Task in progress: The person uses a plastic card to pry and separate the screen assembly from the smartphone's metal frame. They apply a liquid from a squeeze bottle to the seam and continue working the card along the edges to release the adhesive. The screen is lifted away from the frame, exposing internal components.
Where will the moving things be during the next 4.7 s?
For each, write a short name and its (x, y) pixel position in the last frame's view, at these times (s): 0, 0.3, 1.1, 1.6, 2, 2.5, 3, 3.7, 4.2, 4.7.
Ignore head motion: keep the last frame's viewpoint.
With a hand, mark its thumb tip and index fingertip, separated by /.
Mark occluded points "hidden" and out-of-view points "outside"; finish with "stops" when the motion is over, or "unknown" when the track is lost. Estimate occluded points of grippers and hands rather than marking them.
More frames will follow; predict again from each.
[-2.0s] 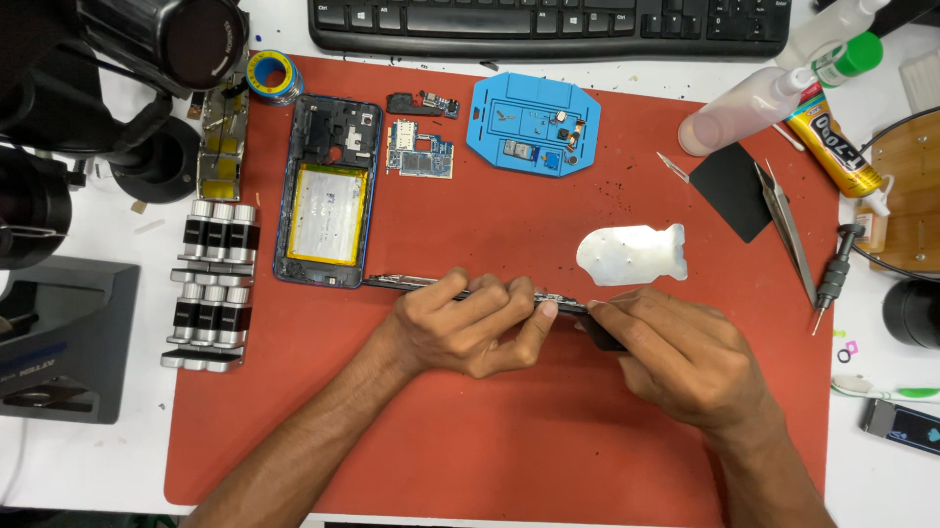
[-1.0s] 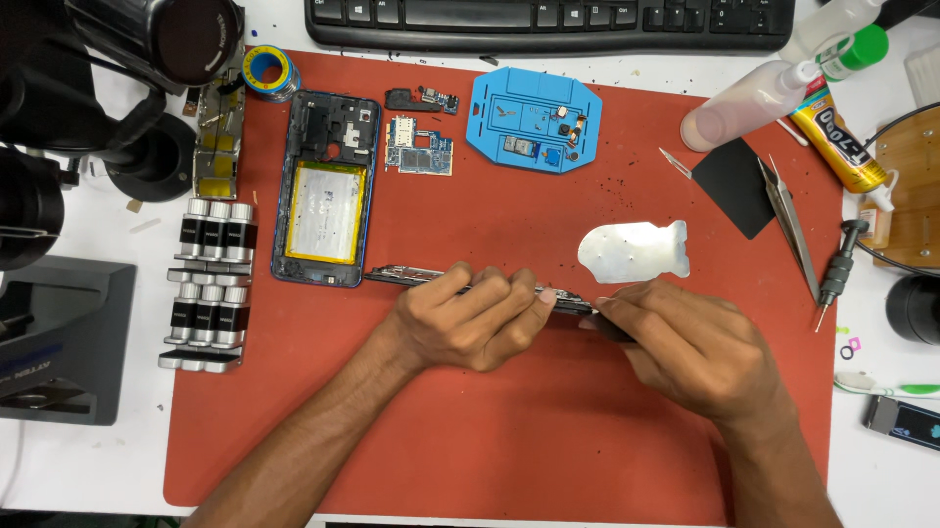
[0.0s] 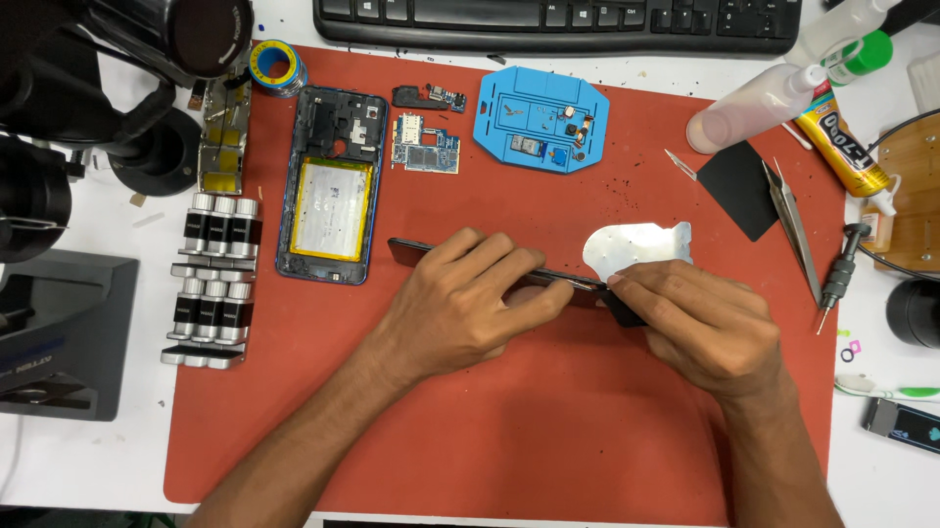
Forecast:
smartphone screen and metal frame assembly: (496, 271) (499, 273) (498, 274) (499, 278) (497, 283) (500, 281) (499, 230) (473, 261) (481, 268) (505, 295)
black plastic playing card with red hearts: (632, 307) (634, 308) (658, 304) (633, 326) (616, 329) (614, 320) (609, 293) (560, 341) (559, 332) (573, 305)
left hand: (527, 263)/(560, 289) (528, 272)/(572, 283) (536, 270)/(566, 278) (555, 283)/(569, 291) (555, 304)/(569, 307) (555, 302)/(597, 298) (514, 229)/(420, 146) (518, 227)/(461, 160) (528, 233)/(479, 170) (538, 240)/(526, 200)
right hand: (661, 276)/(625, 288) (656, 282)/(625, 287) (629, 282)/(647, 291) (666, 300)/(622, 302) (633, 299)/(609, 305) (630, 301)/(596, 306) (583, 265)/(585, 276) (530, 306)/(549, 345) (532, 295)/(547, 338) (562, 264)/(563, 298)

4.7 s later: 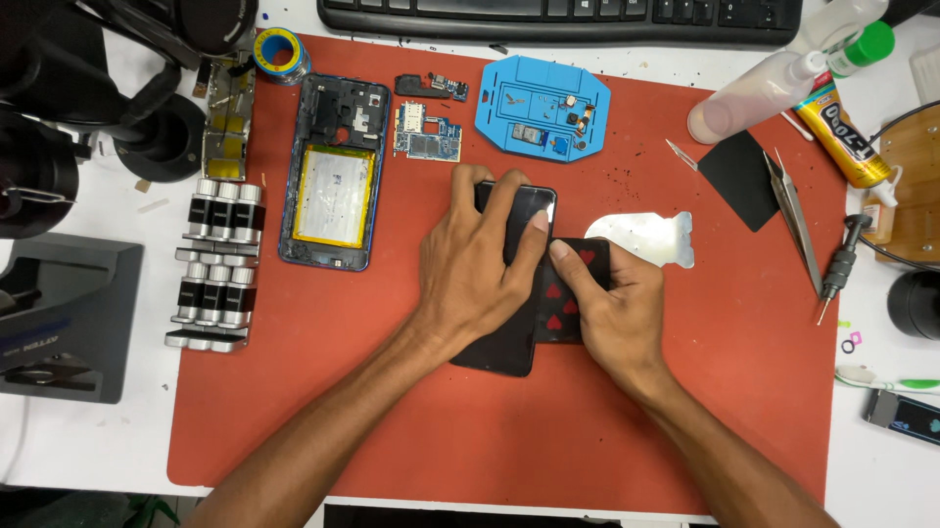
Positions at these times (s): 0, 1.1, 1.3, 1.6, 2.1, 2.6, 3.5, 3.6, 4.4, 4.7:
smartphone screen and metal frame assembly: (504, 279) (511, 284) (536, 326) (533, 323) (531, 324) (524, 314) (570, 259) (572, 265) (539, 287) (545, 292)
black plastic playing card with red hearts: (571, 290) (579, 278) (636, 239) (634, 239) (632, 239) (613, 258) (653, 267) (659, 281) (650, 378) (650, 385)
left hand: (537, 223)/(525, 184) (556, 231)/(536, 192) (597, 295)/(584, 247) (591, 321)/(573, 230) (581, 312)/(561, 195) (593, 339)/(555, 181) (595, 305)/(541, 193) (574, 294)/(547, 191) (568, 291)/(542, 239) (570, 304)/(538, 246)
right hand: (561, 249)/(561, 283) (574, 232)/(571, 272) (634, 193)/(625, 223) (636, 198)/(631, 224) (633, 206)/(625, 235) (606, 221)/(614, 260) (661, 244)/(654, 303) (663, 262)/(656, 306) (640, 350)/(620, 323) (634, 370)/(640, 349)

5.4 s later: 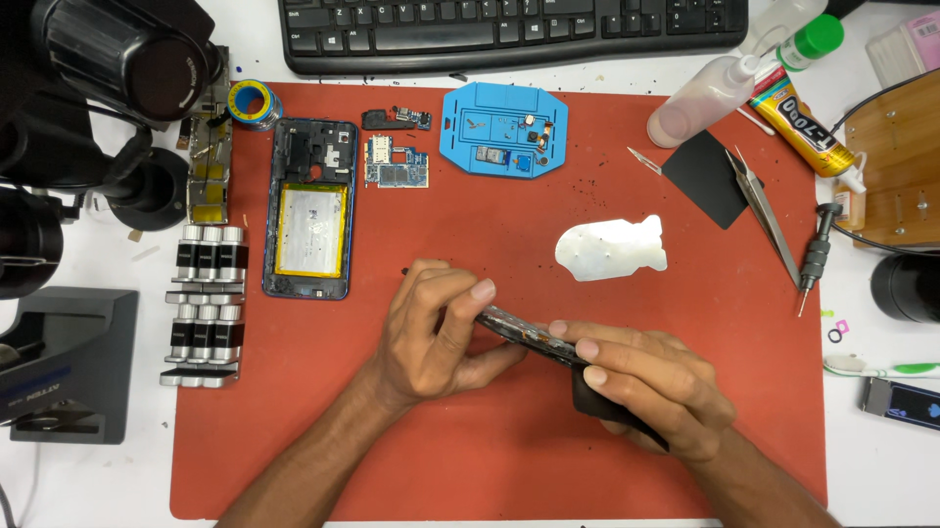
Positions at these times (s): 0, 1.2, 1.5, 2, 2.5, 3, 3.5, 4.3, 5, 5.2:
smartphone screen and metal frame assembly: (510, 326) (496, 318) (494, 325) (487, 335) (491, 327) (490, 322) (482, 338) stops
black plastic playing card with red hearts: (614, 402) (618, 364) (612, 379) (602, 396) (614, 391) (623, 365) (599, 343) (594, 370) (590, 359) (589, 359)
left hand: (531, 325)/(488, 285) (512, 313)/(510, 292) (477, 324)/(501, 317) (551, 371)/(499, 343) (510, 366)/(522, 342) (514, 355)/(518, 333) (497, 383)/(531, 334) (523, 407)/(535, 313) (538, 393)/(535, 302) (538, 387)/(531, 303)
right hand: (617, 416)/(601, 381) (611, 370)/(604, 331) (601, 331)/(607, 345) (583, 355)/(598, 363) (603, 363)/(598, 343) (615, 343)/(602, 332) (601, 367)/(582, 326) (587, 338)/(588, 335) (623, 341)/(595, 327) (617, 329)/(594, 328)

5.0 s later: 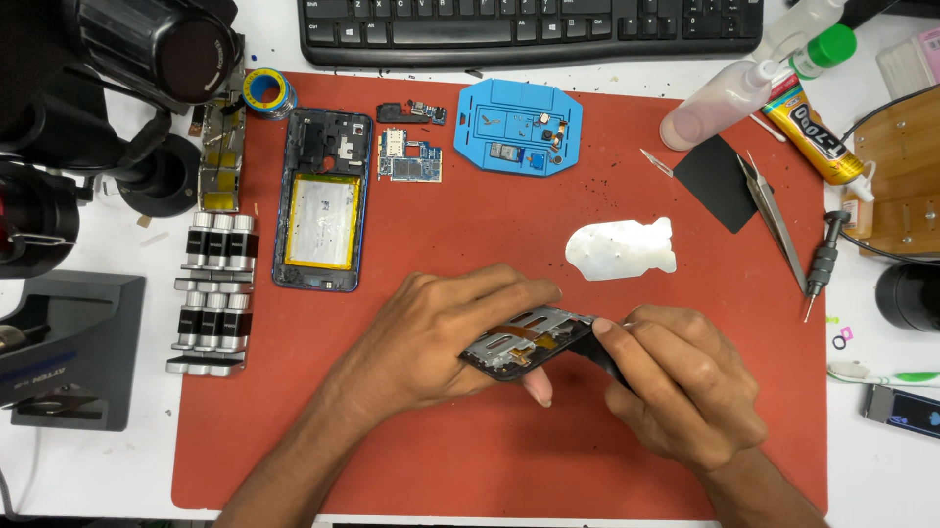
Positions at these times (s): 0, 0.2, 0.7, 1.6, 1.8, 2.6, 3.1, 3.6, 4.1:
smartphone screen and metal frame assembly: (502, 334) (502, 334) (502, 337) (494, 339) (495, 333) (469, 286) (472, 281) (468, 267) (467, 267)
black plastic playing card with red hearts: (607, 356) (606, 356) (623, 337) (610, 312) (604, 302) (596, 234) (650, 206) (612, 264) (608, 282)
left hand: (555, 389)/(553, 298) (556, 383)/(549, 300) (541, 424)/(577, 312) (509, 419)/(566, 323) (515, 415)/(567, 307) (552, 391)/(557, 286) (551, 374)/(550, 277) (532, 308)/(546, 259) (539, 308)/(544, 267)
right hand: (640, 339)/(612, 325) (634, 328)/(611, 326) (632, 301)/(603, 304) (608, 301)/(593, 301) (604, 285)/(590, 294) (621, 261)/(578, 266) (673, 221)/(627, 234) (598, 243)/(628, 182) (581, 257)/(578, 256)

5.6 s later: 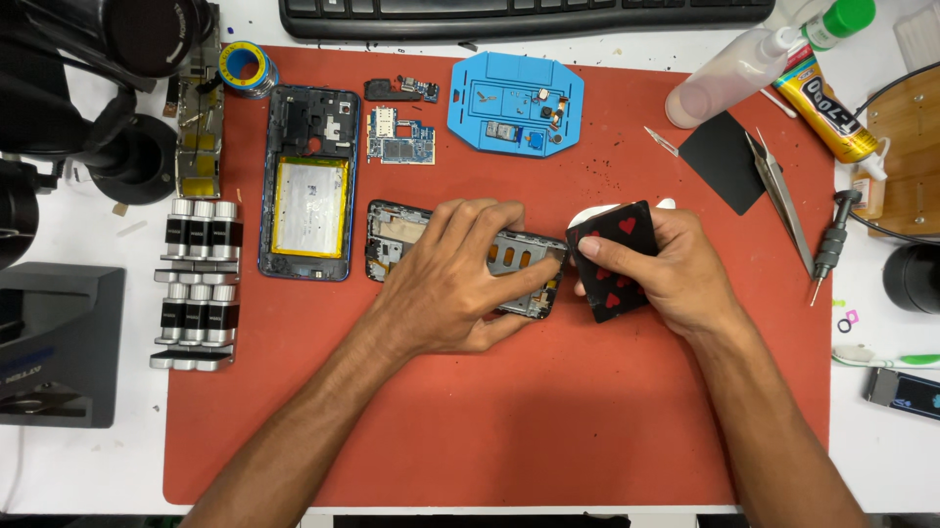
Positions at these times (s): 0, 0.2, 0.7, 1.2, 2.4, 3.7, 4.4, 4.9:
black plastic playing card with red hearts: (615, 261) (615, 262) (614, 273) (618, 286) (616, 279) (643, 266) stops
left hand: (536, 302)/(551, 260) (532, 307)/(552, 263) (533, 307)/(550, 264) (525, 331)/(555, 282) (543, 299)/(555, 277) (547, 291)/(558, 290) (536, 283)/(559, 279) (541, 282)/(557, 276)
right hand: (583, 243)/(579, 237) (582, 246)/(577, 238) (574, 261)/(576, 257) (575, 288)/(582, 289) (581, 275)/(586, 280) (593, 280)/(601, 267) (587, 279)/(589, 275) (593, 271)/(592, 260)

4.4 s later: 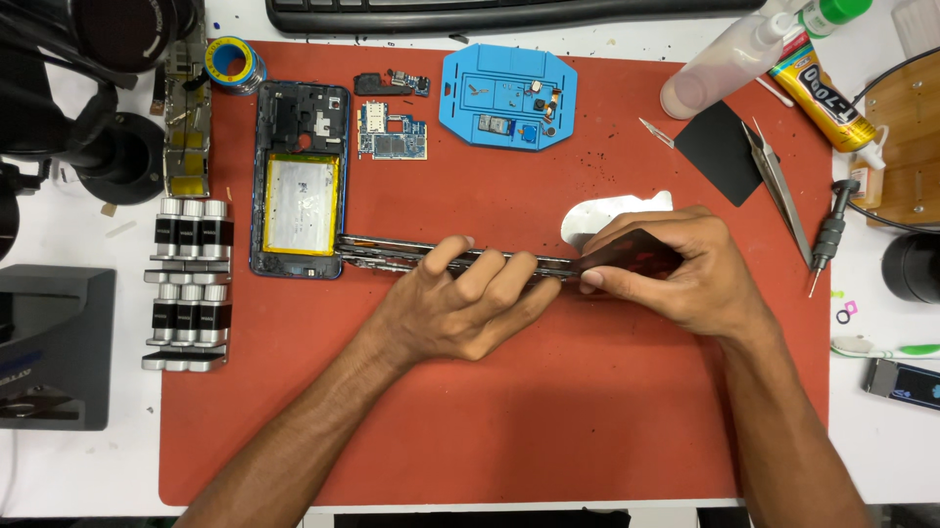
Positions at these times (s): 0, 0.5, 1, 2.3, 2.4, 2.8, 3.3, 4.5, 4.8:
black plastic playing card with red hearts: (632, 255) (635, 261) (628, 262) (627, 274) (629, 275) (624, 264) (608, 258) (605, 275) (600, 284)
left hand: (530, 280)/(553, 275) (535, 279)/(551, 273) (542, 291)/(556, 274) (546, 298)/(558, 294) (546, 301)/(564, 283) (542, 281)/(563, 272) (533, 261)/(544, 274) (533, 317)/(546, 284) (526, 319)/(544, 298)
right hand: (582, 276)/(584, 271) (588, 267)/(587, 256) (585, 265)/(586, 254) (588, 279)/(590, 269) (588, 279)/(593, 272) (586, 275)/(596, 272) (573, 267)/(580, 274) (570, 291)/(586, 301) (569, 301)/(586, 307)

